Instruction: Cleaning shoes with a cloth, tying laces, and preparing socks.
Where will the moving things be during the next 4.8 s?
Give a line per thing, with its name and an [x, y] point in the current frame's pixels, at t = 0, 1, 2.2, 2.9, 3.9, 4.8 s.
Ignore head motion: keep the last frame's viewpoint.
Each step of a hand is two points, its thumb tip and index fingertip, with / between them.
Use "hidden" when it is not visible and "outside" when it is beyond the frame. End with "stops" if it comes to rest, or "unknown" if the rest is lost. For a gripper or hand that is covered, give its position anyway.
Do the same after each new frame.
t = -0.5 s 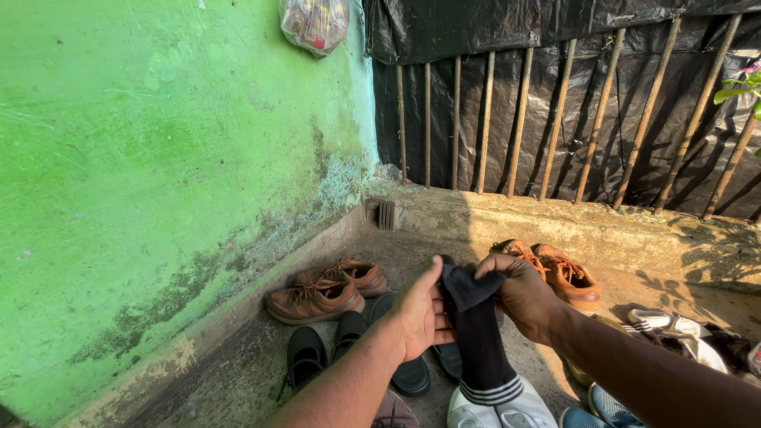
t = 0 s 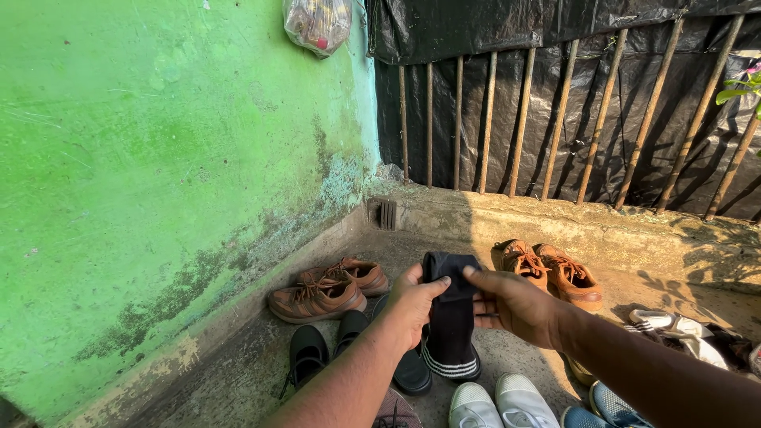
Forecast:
black sock with white stripes: [451, 314] [443, 322] [452, 309] [474, 295] [479, 296] [472, 316]
left hand: [447, 280]/[448, 272] [433, 270]/[448, 281] [448, 281]/[449, 281] [452, 287]/[456, 298] [464, 300]/[464, 306] [449, 298]/[453, 300]
right hand: [475, 267]/[463, 280] [461, 295]/[466, 301] [464, 288]/[459, 290] [483, 275]/[476, 274] [483, 280]/[479, 274] [470, 297]/[462, 288]

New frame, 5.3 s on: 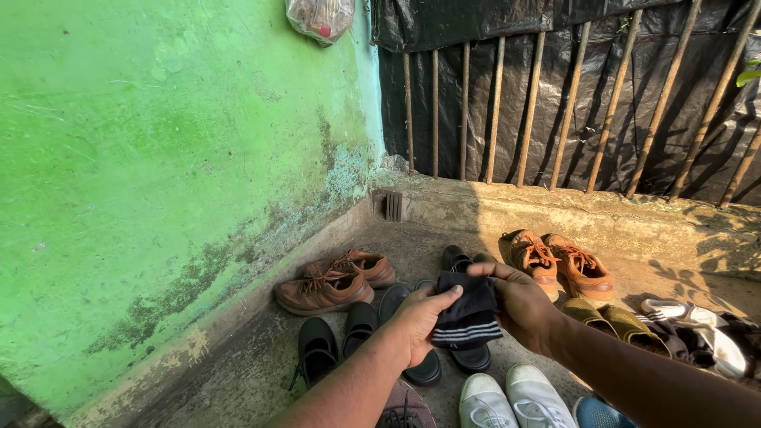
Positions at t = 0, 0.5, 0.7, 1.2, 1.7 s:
black sock with white stripes: [466, 309] [439, 307] [430, 312] [367, 339] [336, 369]
left hand: [458, 288]/[464, 294] [420, 305]/[428, 296] [400, 300]/[412, 302] [332, 327]/[331, 324] [327, 352]/[317, 341]
right hand: [480, 286]/[475, 280] [456, 311]/[449, 296] [443, 308]/[439, 303] [377, 329]/[385, 326] [351, 363]/[351, 361]

